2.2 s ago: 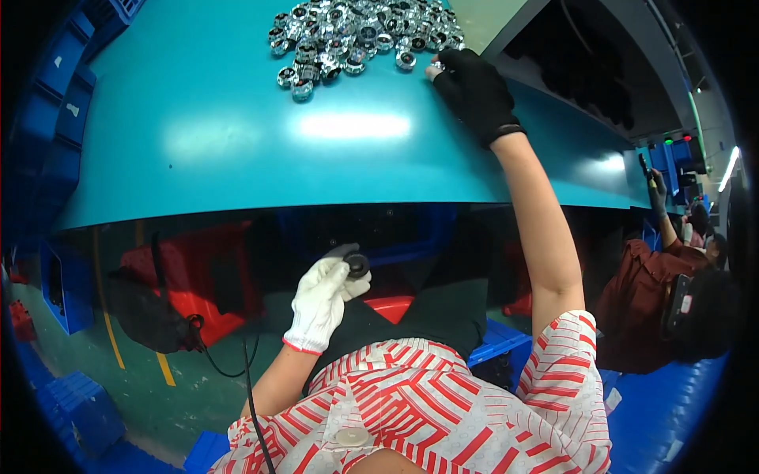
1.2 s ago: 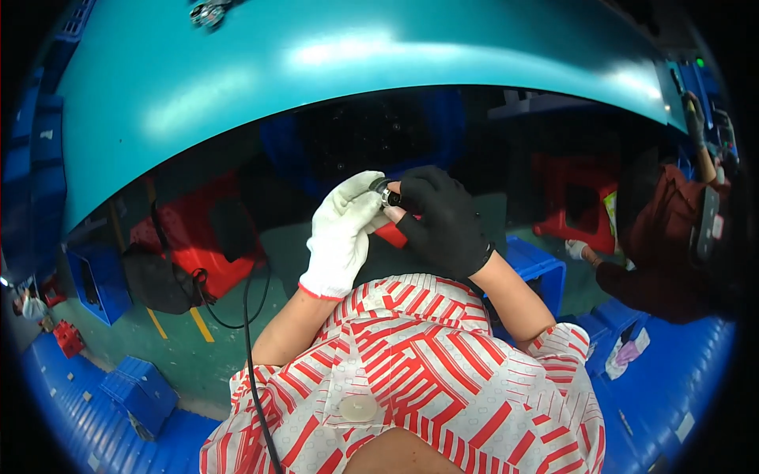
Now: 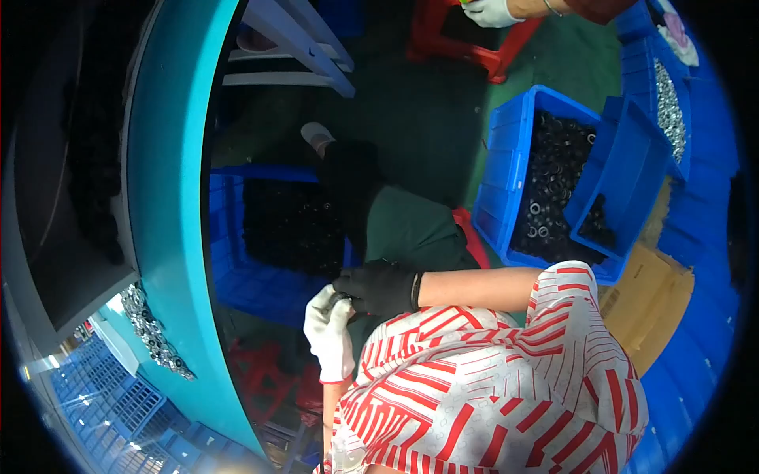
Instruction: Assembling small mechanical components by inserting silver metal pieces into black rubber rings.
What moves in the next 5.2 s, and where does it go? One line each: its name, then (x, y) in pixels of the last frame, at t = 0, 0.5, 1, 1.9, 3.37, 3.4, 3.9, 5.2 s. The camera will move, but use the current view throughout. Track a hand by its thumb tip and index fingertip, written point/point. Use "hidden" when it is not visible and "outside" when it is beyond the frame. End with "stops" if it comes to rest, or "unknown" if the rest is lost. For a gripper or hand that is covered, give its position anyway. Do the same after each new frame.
black rubber ring: hidden hidden hidden hidden (354, 290) (354, 290) (351, 286) (336, 306)
left hand: (345, 301)/(338, 285) (350, 291)/(345, 282) (348, 299)/(339, 288) (353, 298)/(348, 288) (358, 290)/(356, 280) (358, 290)/(356, 280) (353, 289)/(352, 280) (339, 306)/(338, 292)
right hand: (353, 305)/(344, 293) (357, 299)/(342, 282) (353, 309)/(341, 294) (366, 305)/(350, 288) (378, 251)/(371, 234) (385, 228)/(380, 211) (494, 105)/(500, 99) (351, 313)/(328, 302)

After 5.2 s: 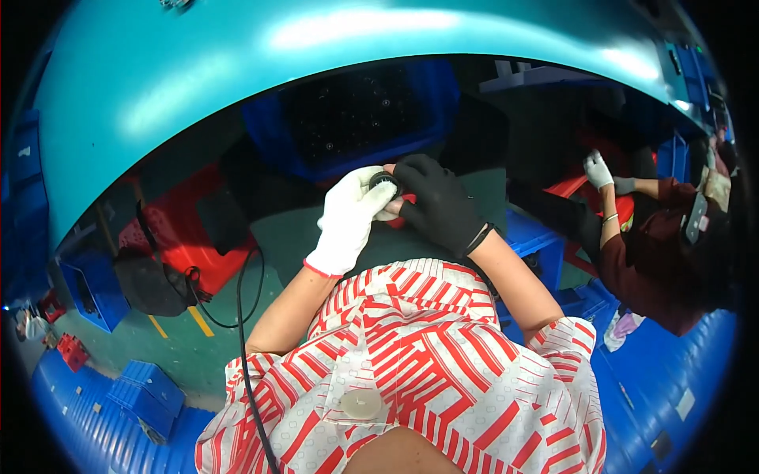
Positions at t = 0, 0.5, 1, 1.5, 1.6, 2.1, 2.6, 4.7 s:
black rubber ring: (383, 182) (382, 183) (385, 190) (385, 198) (379, 204) (378, 195) (391, 194) (390, 229)
silver metal piece: (384, 182) (382, 184) (385, 191) (385, 198) (379, 204) (384, 200) (390, 195) hidden
left hand: (390, 186)/(390, 174) (385, 188)/(385, 175) (388, 194)/(383, 173) (390, 203)/(389, 178) (384, 209)/(386, 181) (387, 197)/(391, 173) (400, 196)/(404, 173) (404, 255)/(410, 209)
right hand: (394, 206)/(392, 173) (391, 201)/(391, 171) (388, 205)/(387, 171) (389, 218)/(385, 185) (386, 228)/(378, 196) (379, 209)/(383, 184) (387, 216)/(387, 183) (396, 248)/(400, 220)

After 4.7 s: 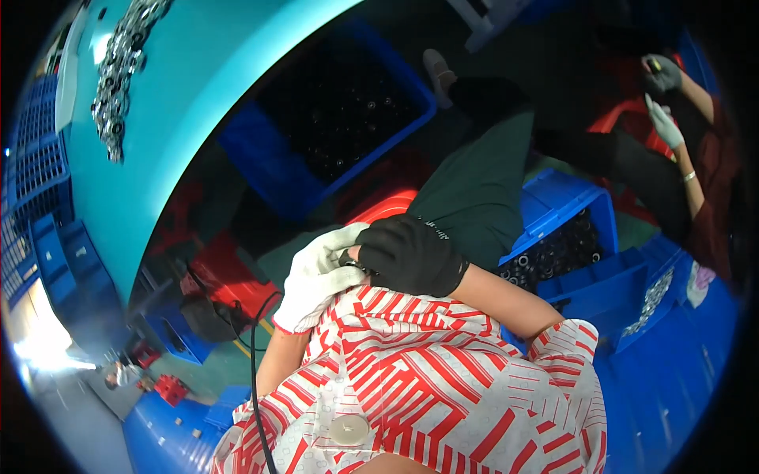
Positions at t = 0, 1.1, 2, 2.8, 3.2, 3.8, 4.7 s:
black rubber ring: (349, 257) (323, 218) (342, 222) (334, 204) (339, 205) (347, 205) hidden
silver metal piece: hidden (324, 217) hidden (334, 206) (339, 206) (347, 205) hidden
left hand: (362, 278)/(368, 232) (321, 229)/(324, 202) (350, 225)/(349, 198) (346, 210)/(341, 183) (345, 201)/(344, 181) (346, 207)/(348, 186) (369, 191)/(371, 169)
right hand: (368, 268)/(350, 249) (341, 232)/(315, 208) (360, 238)/(342, 214) (340, 224)/(334, 193) (338, 217)/(334, 188) (353, 225)/(344, 193) (378, 205)/(369, 172)

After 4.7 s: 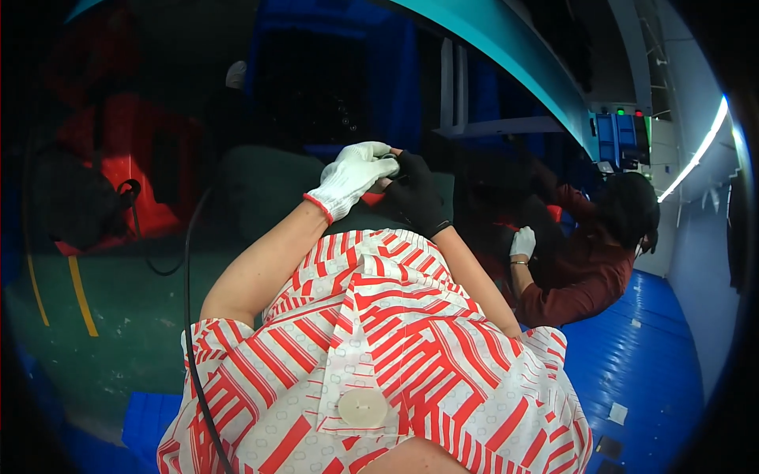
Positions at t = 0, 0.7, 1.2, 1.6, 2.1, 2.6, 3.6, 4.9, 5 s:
black rubber ring: hidden (378, 164) hidden hidden hidden (354, 139) (387, 142) (371, 168) (371, 170)
left hand: (395, 163)/(392, 152) (389, 167)/(384, 156) (374, 160)/(372, 151) (366, 159)/(361, 147) (373, 158)/(366, 150) (362, 138)/(355, 132) (391, 141)/(390, 137) (374, 164)/(371, 156) (376, 167)/(371, 158)
right hand: (382, 180)/(392, 152) (370, 185)/(379, 157) (364, 179)/(372, 149) (339, 178)/(356, 153) (338, 178)/(352, 149) (352, 158)/(360, 138) (394, 158)/(392, 140) (370, 182)/(379, 154) (371, 182)/(380, 157)

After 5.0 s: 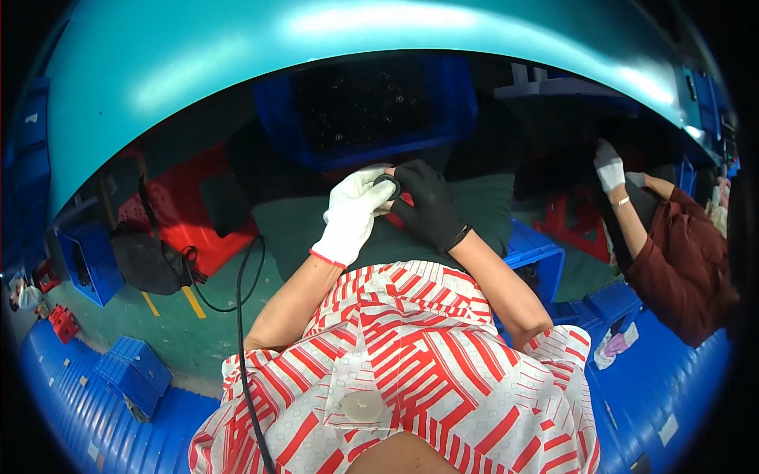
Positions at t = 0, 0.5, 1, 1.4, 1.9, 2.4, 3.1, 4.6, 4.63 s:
black rubber ring: (387, 187) (384, 186) (385, 183) (388, 185) (389, 186) (354, 166) hidden hidden hidden
left hand: (389, 185)/(390, 169) (383, 188)/(385, 167) (384, 186)/(377, 159) (390, 191)/(394, 161) (391, 191)/(390, 161) (351, 169)/(369, 166) (354, 166)/(362, 155) (405, 230)/(391, 171) (404, 230)/(391, 172)
right hand: (389, 200)/(391, 173) (387, 204)/(386, 168) (394, 204)/(391, 168) (401, 202)/(402, 172) (396, 204)/(399, 174) (388, 177)/(396, 130) unknown

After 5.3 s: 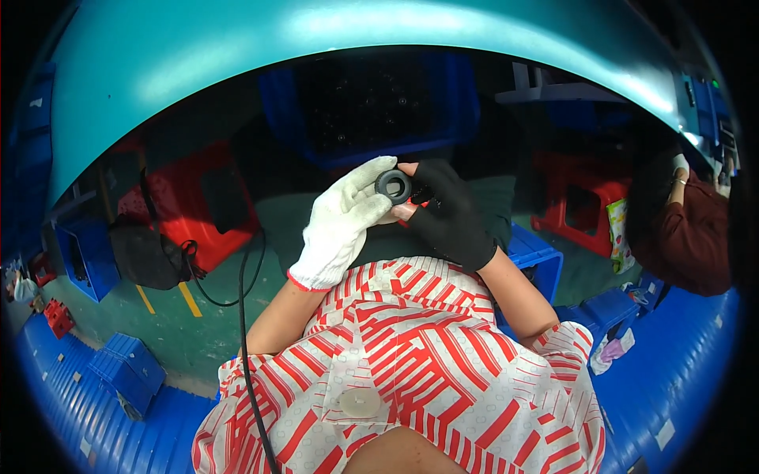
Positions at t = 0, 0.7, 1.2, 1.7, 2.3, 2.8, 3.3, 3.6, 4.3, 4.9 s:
black rubber ring: (394, 187) (371, 179) (343, 167) (355, 154) (394, 163) (400, 177) (393, 184) (387, 182) (393, 185) (393, 192)
silver metal piece: outside outside outside outside (407, 171) (405, 184) (400, 186) (398, 187) (393, 189) hidden
left hand: (387, 194)/(388, 162) (371, 187)/(369, 151) (335, 170)/(343, 143) (344, 156)/(353, 130) (391, 169)/(394, 145) (413, 194)/(399, 157) (403, 193)/(391, 166) (402, 189)/(387, 166) (401, 191)/(394, 172) (405, 199)/(398, 171)
right hand: (404, 209)/(404, 166) (427, 58)/(427, 41) outside outside (417, 186)/(418, 161) (418, 197)/(413, 154) (404, 191)/(402, 173) (402, 198)/(401, 173) (400, 203)/(401, 176) (401, 211)/(397, 180)

